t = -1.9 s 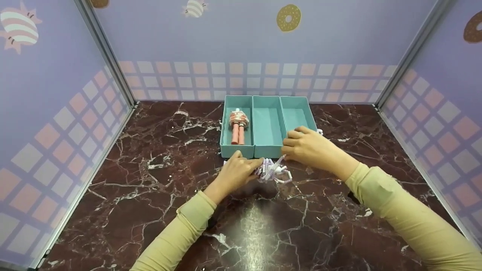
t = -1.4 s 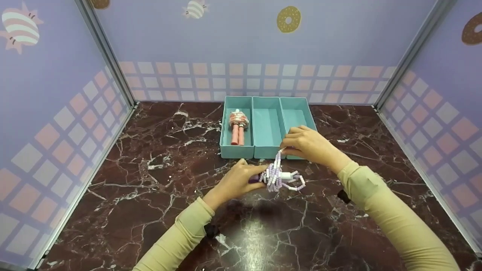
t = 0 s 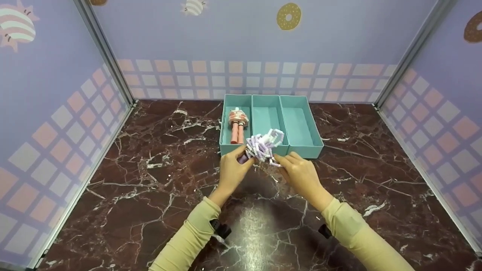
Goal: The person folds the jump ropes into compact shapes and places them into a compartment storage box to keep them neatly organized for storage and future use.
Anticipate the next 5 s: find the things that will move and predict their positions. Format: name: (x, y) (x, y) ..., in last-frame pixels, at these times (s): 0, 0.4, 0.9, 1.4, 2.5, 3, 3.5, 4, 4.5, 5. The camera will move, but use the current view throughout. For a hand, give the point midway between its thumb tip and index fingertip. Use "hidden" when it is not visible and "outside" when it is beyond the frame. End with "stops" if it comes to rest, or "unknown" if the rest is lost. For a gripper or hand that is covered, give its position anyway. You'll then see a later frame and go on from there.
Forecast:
purple and white beaded jump rope: (260, 148) (260, 150) (261, 148) (261, 149) (263, 152) (264, 153) (263, 154) (264, 156) (266, 156) (262, 155)
left hand: (250, 148) (251, 149) (253, 149) (252, 149) (254, 149) (255, 151) (255, 153) (257, 154) (259, 155) (252, 154)
right hand: (273, 158) (265, 163) (268, 154) (275, 148) (277, 142) (280, 145) stops

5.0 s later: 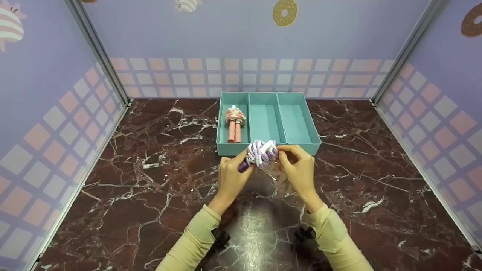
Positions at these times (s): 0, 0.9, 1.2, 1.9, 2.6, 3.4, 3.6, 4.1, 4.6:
left hand: (249, 152) (249, 155) (250, 155) (250, 155) (249, 154) (258, 159) (256, 156) (257, 154) (259, 153)
right hand: (276, 146) (276, 150) (280, 146) (277, 143) (271, 147) (270, 162) (274, 157) (273, 157) (280, 147)

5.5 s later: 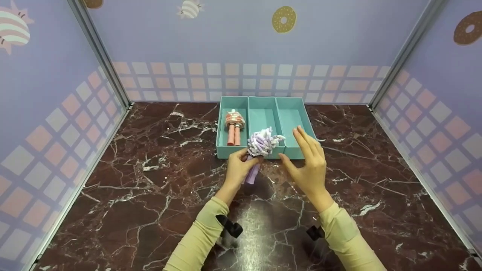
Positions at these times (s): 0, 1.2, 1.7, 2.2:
purple and white beaded jump rope: (260, 148) (259, 124) (258, 118) (254, 111)
left hand: (256, 150) (256, 127) (253, 122) (249, 114)
right hand: (285, 140) (300, 135) (299, 142) (303, 144)

